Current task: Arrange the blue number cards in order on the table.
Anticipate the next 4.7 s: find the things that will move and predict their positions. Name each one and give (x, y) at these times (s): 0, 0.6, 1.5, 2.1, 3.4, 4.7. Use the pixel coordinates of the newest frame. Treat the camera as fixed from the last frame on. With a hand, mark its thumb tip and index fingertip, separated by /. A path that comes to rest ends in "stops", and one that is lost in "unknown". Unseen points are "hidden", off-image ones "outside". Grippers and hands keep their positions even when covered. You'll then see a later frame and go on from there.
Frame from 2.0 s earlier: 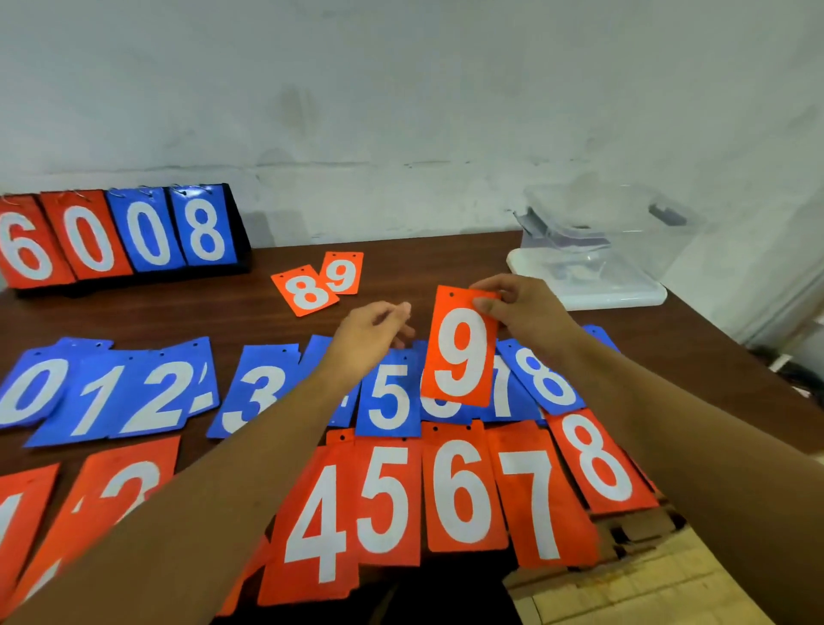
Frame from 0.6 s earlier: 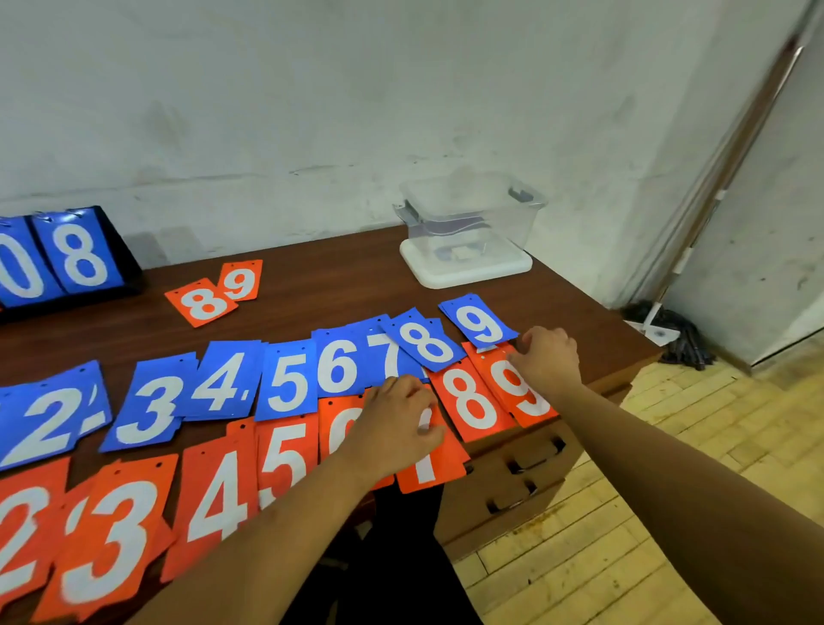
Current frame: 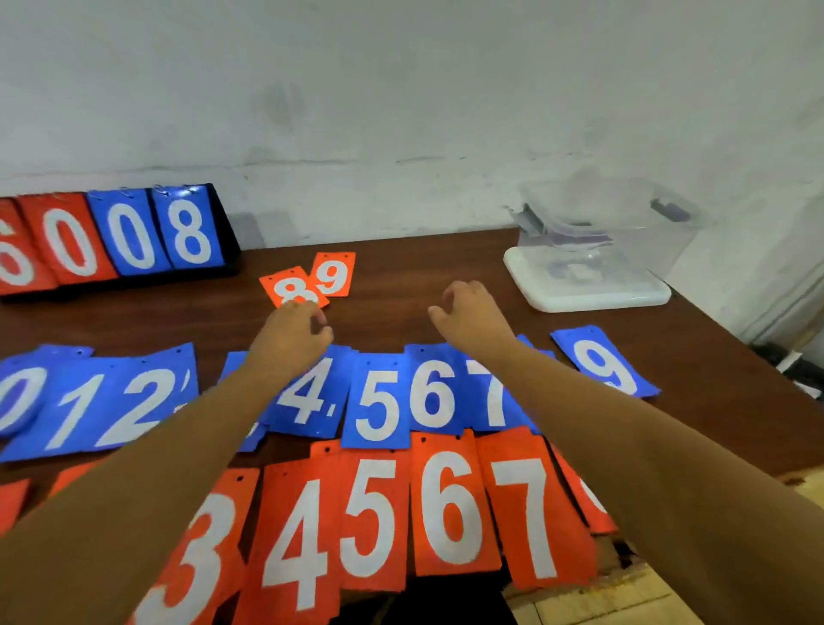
orange 8 card: (292, 289) (286, 290) (279, 283) (282, 303) (578, 468) (591, 461)
orange 9 card: (332, 274) (323, 271) (351, 305) (334, 321) (472, 415) (646, 449)
left hand: (328, 330)/(324, 325) (292, 295)/(249, 290) (272, 295)/(253, 291) (278, 325)/(284, 314) (458, 411)/(446, 402) (600, 485)/(598, 448)
right hand: (433, 307)/(446, 301) (319, 300)/(326, 275) (352, 296)/(368, 286) (354, 300)/(352, 309) (571, 442)/(591, 445) (649, 427)/(661, 413)

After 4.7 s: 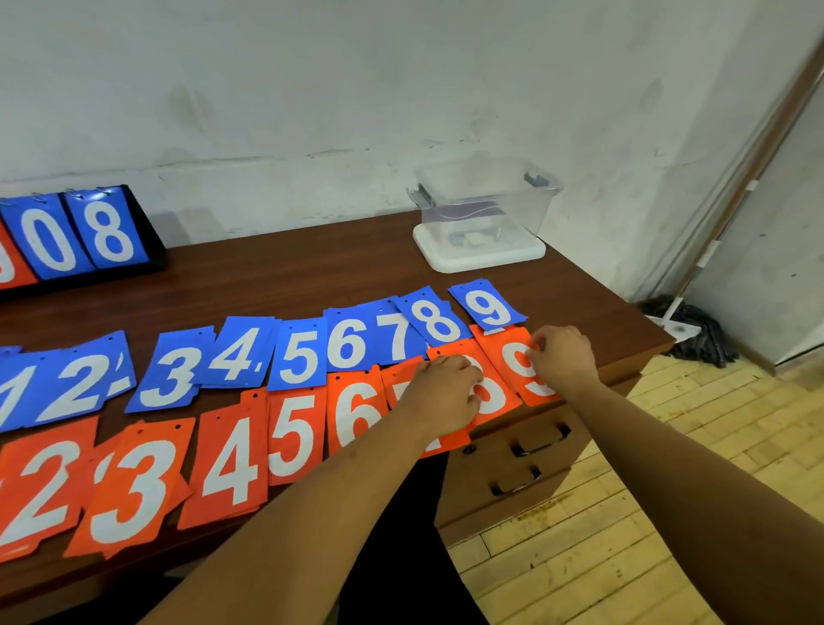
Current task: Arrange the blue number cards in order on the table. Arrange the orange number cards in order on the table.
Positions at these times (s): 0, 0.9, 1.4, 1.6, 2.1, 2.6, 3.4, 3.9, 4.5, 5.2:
stack of blue number cards: outside outside outside outside outside outside (36, 330) (112, 344) (62, 330) (149, 330)
blue 1 cards: (15, 390) (15, 390) (15, 390) (15, 390) (15, 390) (15, 390) (1, 394) (37, 403) (15, 359) hidden
blue 2 cards: (77, 383) (77, 383) (77, 383) (77, 383) (77, 383) (77, 383) (77, 383) (77, 383) (86, 382) (95, 381)
left hand: (480, 390)/(482, 366) outside outside outside outside outside outside (11, 401)/outside outside (69, 355)/(25, 365)
right hand: (524, 348)/(535, 337) (170, 337)/(193, 324) (34, 324)/(59, 320) outside/(16, 308) outside outside (44, 312)/(41, 318) (120, 324)/(114, 323) (60, 298)/(82, 315) (154, 313)/(154, 311)

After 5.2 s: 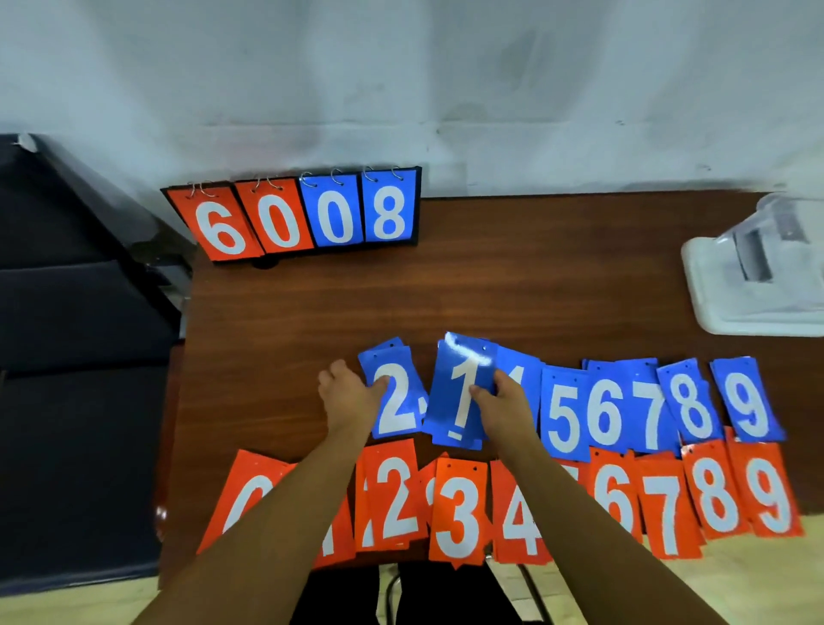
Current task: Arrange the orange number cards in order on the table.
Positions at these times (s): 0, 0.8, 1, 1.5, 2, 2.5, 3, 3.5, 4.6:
stack of blue number cards: (462, 390) (455, 374) (418, 391) (526, 400) (539, 428) (515, 420) (544, 417) (634, 401) (633, 387)
blue 4 cards: (518, 383) (518, 383) (518, 383) (518, 383) (518, 383) (510, 389) (502, 396) (503, 395) hidden
left hand: (384, 379)/(342, 367) (385, 371)/(364, 352) (398, 371)/(379, 359) (441, 384)/(404, 365) (455, 401)/(430, 382) (452, 399)/(448, 383) (509, 395)/(497, 392) (523, 408)/(483, 386) (597, 388)/(577, 387)
right hand: (475, 384)/(472, 379) (470, 367)/(461, 365) (440, 372)/(431, 381) (537, 399)/(540, 389) (548, 422)/(559, 413) (532, 414)/(528, 409) (563, 414)/(568, 401) (661, 392)/(664, 385) (675, 388)/(667, 378)

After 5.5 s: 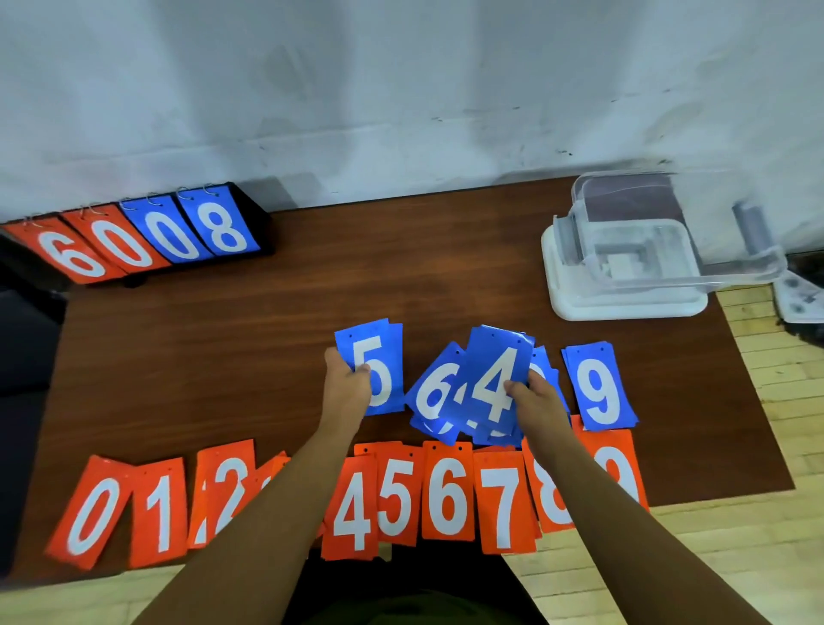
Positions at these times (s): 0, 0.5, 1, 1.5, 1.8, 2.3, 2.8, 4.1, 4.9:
stack of blue number cards: (494, 383) (477, 386) (488, 399) (547, 406) (543, 406) (504, 384) (527, 389) (523, 383) (612, 399)
blue 5 cards: (371, 369) (413, 381) hidden hidden hidden hidden hidden hidden hidden
blue 7 cards: (489, 402) (489, 402) (489, 402) (489, 402) (489, 402) (480, 396) (472, 389) (474, 386) hidden
left hand: (364, 365)/(348, 355) (410, 369)/(398, 355) (478, 380)/(460, 368) (453, 402)/(417, 365) (431, 397)/(408, 379) (439, 377)/(436, 361) (480, 379)/(466, 373) (469, 370)/(468, 337) (535, 373)/(517, 332)
right hand: (508, 379)/(504, 374) (493, 378)/(486, 374) (497, 402)/(499, 383) (556, 408)/(569, 393) (551, 407)/(566, 395) (518, 384)/(511, 378) (534, 395)/(546, 373) (535, 381)/(527, 372) (618, 399)/(626, 392)

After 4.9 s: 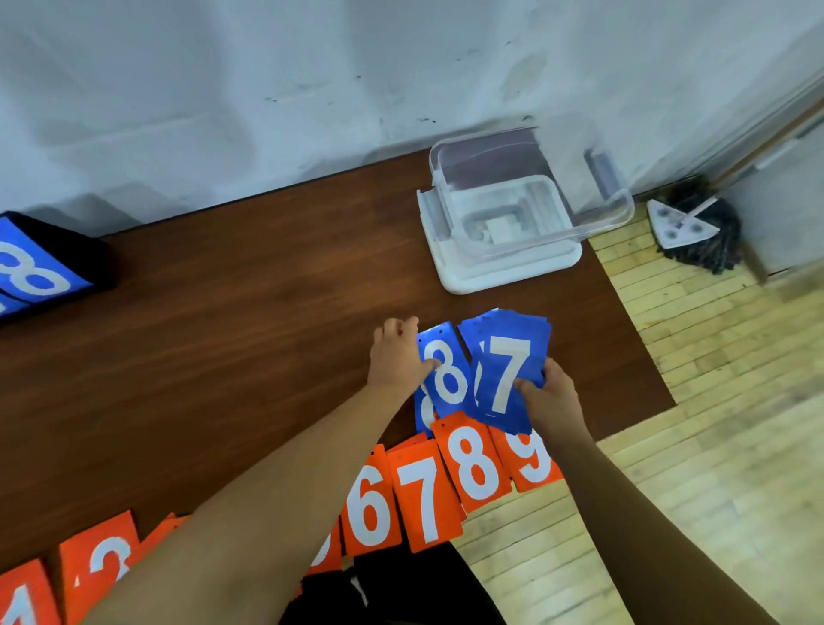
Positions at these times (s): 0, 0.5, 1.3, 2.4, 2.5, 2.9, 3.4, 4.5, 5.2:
stack of blue number cards: (506, 370) (507, 375) (406, 355) (550, 378) (549, 381) (505, 376) (360, 358) (241, 398) (232, 389)
blue 8 cards: (443, 372) (427, 367) (391, 355) hidden hidden hidden hidden hidden hidden
blue 9 cards: (498, 357) (498, 357) (498, 357) (501, 350) (498, 349) (429, 329) (287, 371) (206, 404) hidden
left hand: (436, 358)/(413, 318) (406, 353)/(396, 335) (381, 340)/(356, 320) (487, 350)/(463, 314) (480, 346)/(459, 318) (397, 325)/(392, 304) (271, 367)/(265, 342) (211, 385)/(197, 371) (207, 376)/(207, 342)
right hand: (512, 369)/(517, 360) (513, 377)/(518, 367) (426, 345)/(418, 340) (551, 373)/(562, 368) (550, 375)/(561, 371) (508, 372)/(513, 363) (365, 355)/(364, 338) (254, 376)/(257, 367) (254, 377)/(236, 365)

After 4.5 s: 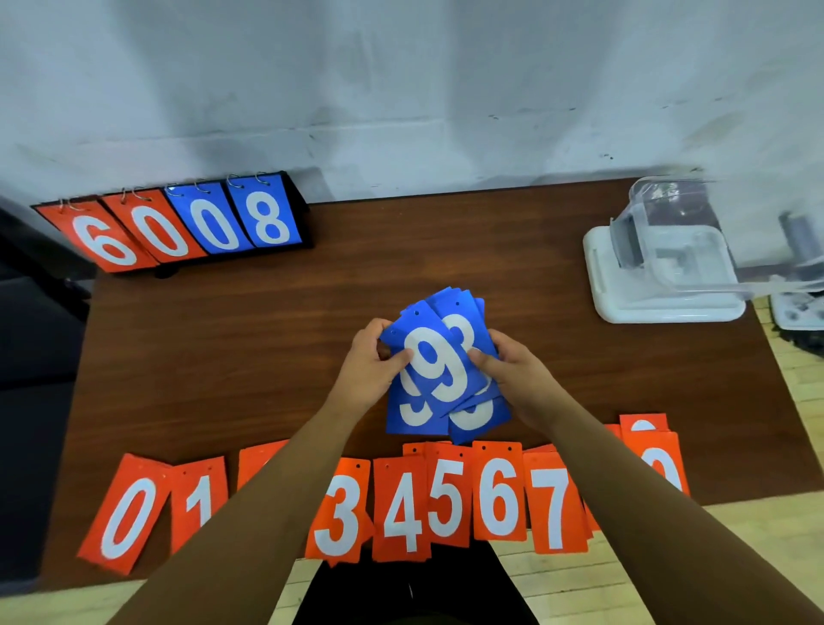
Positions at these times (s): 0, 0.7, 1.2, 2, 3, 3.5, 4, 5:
stack of blue number cards: (442, 365) (413, 357) (421, 326) (397, 354) (383, 362) (391, 355) (520, 331) (731, 256)
left hand: (413, 348)/(402, 333) (393, 340)/(401, 311) (381, 314)/(379, 313) (378, 349)/(387, 341) (359, 349)/(360, 341) (363, 328)/(365, 322) (517, 285)/(499, 259) (712, 223)/(697, 227)
right hand: (468, 348)/(463, 341) (433, 351)/(419, 336) (432, 325)/(436, 308) (422, 355)/(419, 338) (416, 363)/(411, 349) (416, 362)/(408, 338) (537, 360)/(518, 338) (756, 270)/(741, 267)

